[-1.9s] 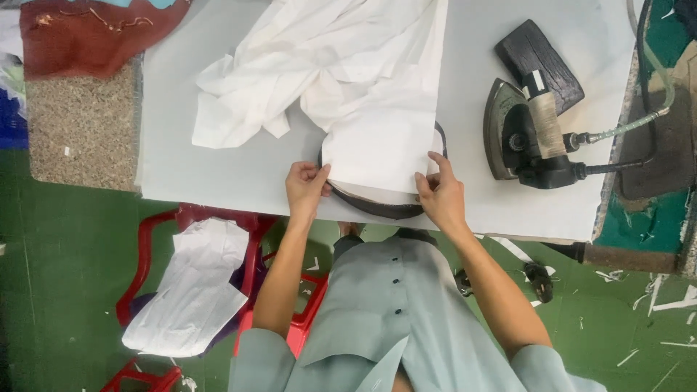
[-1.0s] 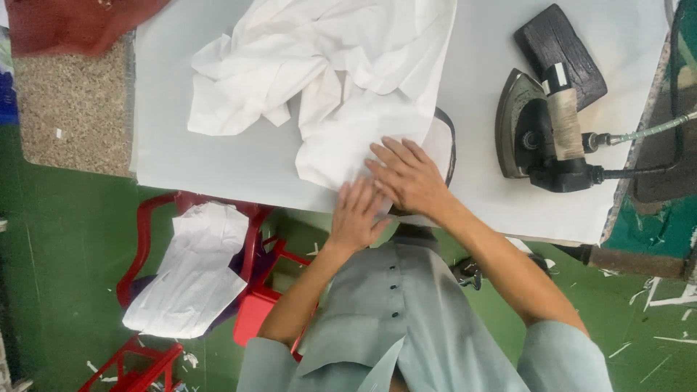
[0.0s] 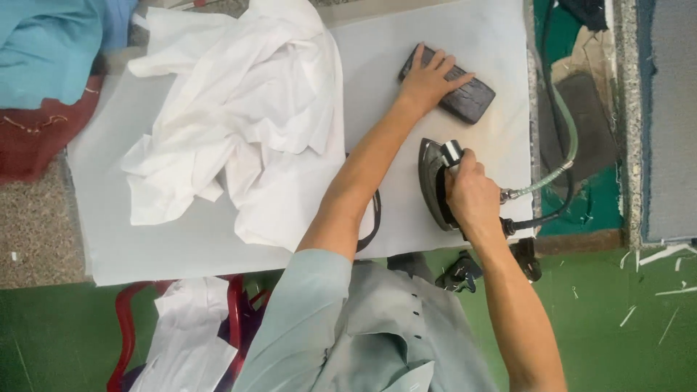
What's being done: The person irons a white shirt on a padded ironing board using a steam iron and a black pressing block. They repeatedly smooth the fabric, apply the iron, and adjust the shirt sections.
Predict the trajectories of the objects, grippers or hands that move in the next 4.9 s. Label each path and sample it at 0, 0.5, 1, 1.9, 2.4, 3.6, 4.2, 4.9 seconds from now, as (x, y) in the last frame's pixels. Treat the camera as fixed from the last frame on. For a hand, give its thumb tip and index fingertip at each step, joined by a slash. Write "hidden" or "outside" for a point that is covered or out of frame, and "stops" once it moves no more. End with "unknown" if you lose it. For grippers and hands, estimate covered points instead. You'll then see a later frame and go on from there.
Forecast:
white shirt: (251, 120) (251, 120) (251, 120) (251, 120) (251, 120) (243, 130) (164, 174) outside
steam iron: (455, 187) (449, 178) (349, 206) (306, 216) (321, 209) (442, 141) (448, 142) (448, 142)
black pressing block: (446, 84) (295, 168) (258, 279) (214, 301) (225, 297) (438, 79) stops
oval white pressing pad with black rim: (332, 207) (332, 207) (332, 207) (332, 207) (332, 207) (332, 207) (327, 208) (308, 178)
left hand: (432, 95)/(470, 75) (307, 198)/(300, 170) (270, 302)/(255, 281) (216, 323)/(243, 282) (226, 298)/(242, 277) (342, 68)/(298, 59) (28, 238)/(70, 183) outside
right hand: (448, 172)/(465, 156) (468, 218)/(473, 176) (335, 224)/(336, 189) (286, 214)/(308, 195) (294, 209)/(317, 191) (430, 142)/(453, 118) (357, 231)/(368, 228) (329, 206)/(355, 176)

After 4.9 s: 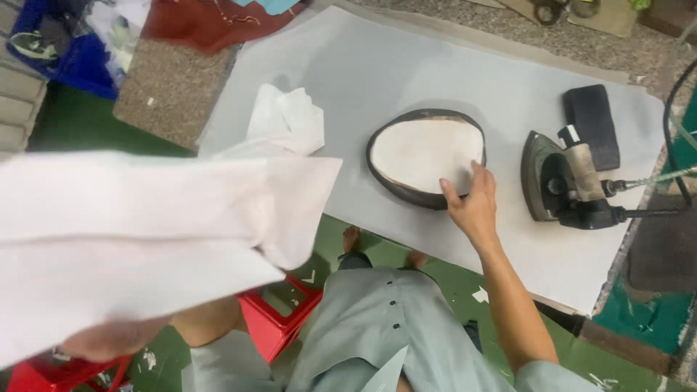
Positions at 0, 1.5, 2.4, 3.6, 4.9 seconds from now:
white shirt: (163, 234) (236, 194) (353, 162) (340, 153) (329, 157)
steam iron: (568, 183) (568, 183) (568, 183) (568, 183) (526, 197)
oval white pressing pad with black rim: (426, 158) (426, 173) stops
left hand: (161, 222)/(181, 181) (129, 198)/(138, 173) (375, 103)/(367, 102) (409, 173)/(420, 150) (380, 207)/(374, 181)
right hand: (451, 179)/(483, 168) (375, 228)/(368, 219) (460, 268)/(457, 271) (402, 196)/(414, 168) (512, 182)/(531, 178)

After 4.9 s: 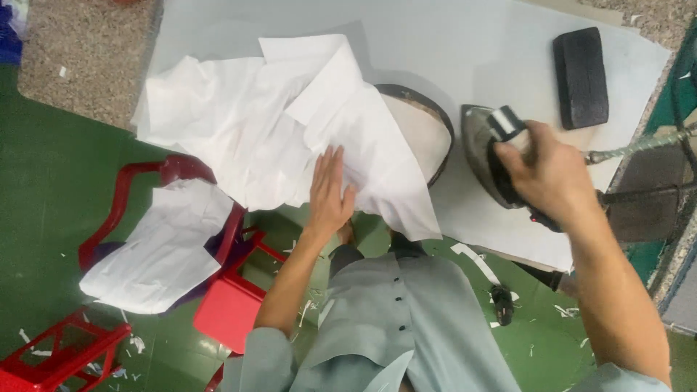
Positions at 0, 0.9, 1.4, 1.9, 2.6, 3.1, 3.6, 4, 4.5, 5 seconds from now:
white shirt: (294, 131) (294, 131) (294, 131) (294, 131) (294, 131) (294, 131) (294, 131) (293, 128) (246, 141) (280, 114)
steam iron: (510, 161) (410, 153) (405, 126) (404, 122) (404, 130) (430, 115) (508, 142) (517, 135) (514, 140) (514, 140)
black pressing block: (580, 78) (580, 78) (580, 78) (580, 78) (459, 248) (351, 174) (453, 60) (452, 53) stops
left hand: (350, 184)/(342, 154) (372, 165)/(338, 126) (441, 245)/(445, 228) (564, 183)/(573, 151) (450, 277)/(474, 248) (351, 201)/(351, 173) (455, 85)/(471, 62) (360, 63)/(332, 30) (215, 107)/(182, 108) (329, 34)/outside
right hand: (496, 147)/(516, 141) (389, 130)/(415, 132) (379, 109)/(404, 110) (375, 110)/(396, 112) (376, 107)/(408, 105) (413, 84)/(444, 84) (509, 109)/(533, 120) (515, 157)/(528, 137) (402, 229)/(399, 229) (403, 193)/(401, 200)

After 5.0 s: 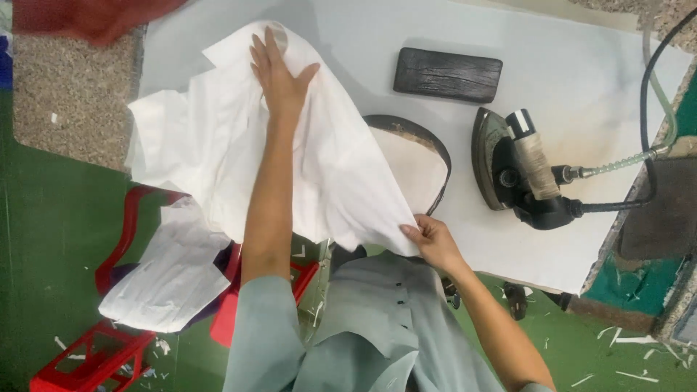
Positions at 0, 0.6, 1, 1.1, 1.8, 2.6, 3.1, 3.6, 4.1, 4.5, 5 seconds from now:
steam iron: (519, 169) (519, 169) (519, 169) (519, 169) (519, 169) (518, 169) (415, 166) (396, 167) (408, 167) (514, 201) (546, 180)
black pressing block: (448, 75) (448, 75) (448, 75) (448, 75) (448, 75) (375, 115) (381, 245) (367, 246) (371, 256) (394, 155) (532, 86)
left hand: (315, 62)/(277, 29) (336, 197)/(321, 192) (325, 196)/(319, 179) (366, 186)/(366, 159) (450, 270)/(453, 252) (379, 145)/(380, 110) (387, 265)/(381, 244) (374, 258)/(373, 243) (378, 273)/(376, 254) (399, 178)/(400, 149) (431, 104)/(436, 78)
right hand: (404, 225)/(402, 230) (409, 233)/(406, 239) (403, 240)/(401, 246) (402, 240)/(400, 246) (461, 234)/(458, 228) (529, 175)/(541, 145) (380, 192)/(398, 163) (361, 185)/(374, 158) (379, 184)/(398, 158) (506, 192)/(532, 180) (555, 151)/(584, 158)

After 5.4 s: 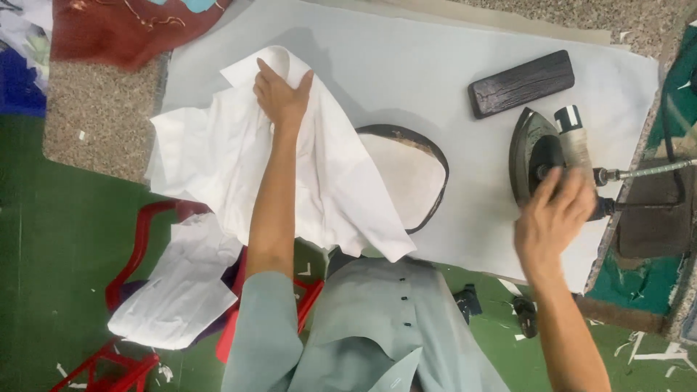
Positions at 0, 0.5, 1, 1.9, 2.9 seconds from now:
white shirt: (278, 158) (236, 200) (35, 82) (252, 127) (266, 125)
left hand: (308, 73)/(259, 62) (173, 236)/(180, 198) outside (278, 250)/(270, 241) (321, 227)/(321, 231)
right hand: (513, 196)/(548, 171) (425, 248)/(425, 241) outside (440, 140)/(444, 140) (452, 138)/(450, 134)

